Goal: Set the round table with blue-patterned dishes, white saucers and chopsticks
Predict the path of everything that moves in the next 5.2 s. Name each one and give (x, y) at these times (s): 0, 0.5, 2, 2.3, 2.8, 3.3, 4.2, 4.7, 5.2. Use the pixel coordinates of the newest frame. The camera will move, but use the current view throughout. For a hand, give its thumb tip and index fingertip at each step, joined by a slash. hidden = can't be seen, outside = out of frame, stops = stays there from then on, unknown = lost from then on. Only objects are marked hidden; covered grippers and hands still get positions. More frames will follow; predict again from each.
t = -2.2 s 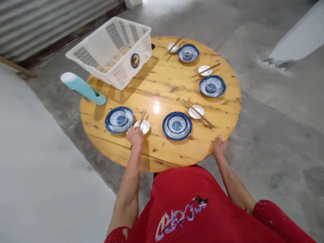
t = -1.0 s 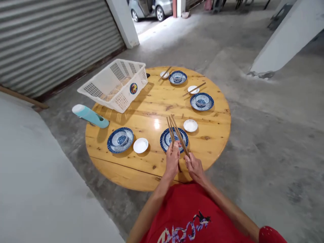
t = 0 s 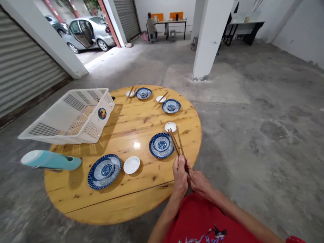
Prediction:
wooden chopsticks: (179, 153) (204, 140) (202, 93) (189, 95) (187, 83) (184, 85) (168, 89) (166, 76) (167, 66)
left hand: (182, 156)/(186, 162) (217, 137)/(213, 140) (209, 85)/(208, 89) (196, 86)/(195, 90) (186, 79)/(187, 84) (182, 81)/(183, 85) (167, 81)/(169, 85) (167, 69)/(170, 74) (168, 60)/(170, 65)
right hand: (186, 174)/(181, 168) (211, 156)/(206, 154) (209, 99)/(205, 103) (200, 100)/(198, 102) (193, 86)/(191, 90) (171, 89)/(167, 89) (176, 89)/(178, 92) (175, 78)/(175, 80) (174, 69)/(174, 71)

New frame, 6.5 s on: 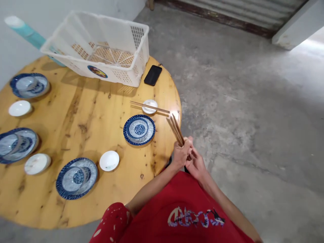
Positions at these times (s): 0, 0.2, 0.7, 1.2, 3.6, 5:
wooden chopsticks: (180, 138) (165, 128) (161, 131) (153, 123) (164, 123) (156, 91)
left hand: (192, 139)/(190, 148) (175, 121)/(178, 131) (162, 122)/(168, 129) (154, 114)/(159, 120) (166, 108)/(165, 121) (143, 73)/(152, 87)
right hand: (191, 146)/(188, 149) (184, 133)/(180, 139) (165, 114)/(167, 110) (165, 115)/(167, 117) (168, 137)/(176, 135) (172, 99)/(175, 102)

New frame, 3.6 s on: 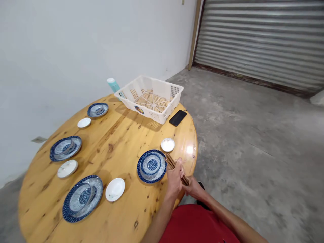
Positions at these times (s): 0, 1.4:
wooden chopsticks: (177, 169) (178, 139)
left hand: (183, 159)/(179, 170) (171, 125)/(175, 135)
right hand: (178, 187)/(187, 187) (191, 149)/(193, 151)

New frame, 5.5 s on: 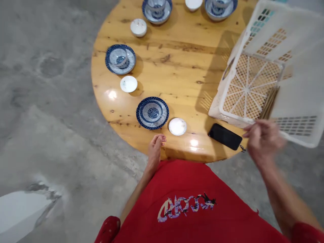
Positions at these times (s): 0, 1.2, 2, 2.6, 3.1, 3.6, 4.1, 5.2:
left hand: (161, 136)/(164, 137) (121, 161)/(128, 158) (111, 178)/(120, 172) (29, 167)/(47, 162) (9, 110)/(31, 113) unknown

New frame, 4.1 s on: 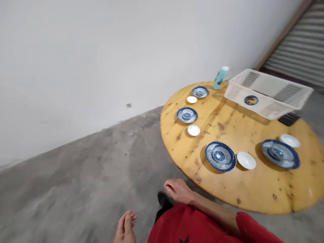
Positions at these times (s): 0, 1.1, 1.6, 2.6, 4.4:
blue-patterned bowl: (200, 91) (200, 91) (200, 91) (198, 91) (172, 116)
left hand: (130, 212)/(132, 211) (155, 103)/(155, 108) (189, 83)/(188, 86) (194, 88)/(191, 88) (174, 109)/(177, 114)
right hand: (168, 187)/(166, 190) (161, 112)/(159, 114) (170, 110)/(169, 114) (182, 106)/(182, 110) (170, 117)/(169, 119)

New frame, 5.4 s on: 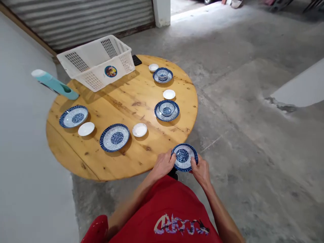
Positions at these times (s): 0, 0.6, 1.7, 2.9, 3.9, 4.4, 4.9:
blue-patterned bowl: (184, 157) (167, 106) (165, 104) (206, 74) (160, 66) (159, 67) (161, 64)
left hand: (175, 154)/(176, 156) (161, 110)/(160, 111) (160, 109)/(159, 110) (200, 78)/(199, 79) (158, 73)/(156, 77) (158, 74)/(154, 78) (160, 70)/(156, 73)
right hand: (192, 156)/(190, 159) (175, 105)/(176, 106) (171, 105)/(170, 107) (208, 74)/(204, 79) (163, 66)/(159, 67) (161, 67)/(158, 69) (164, 66)/(159, 68)

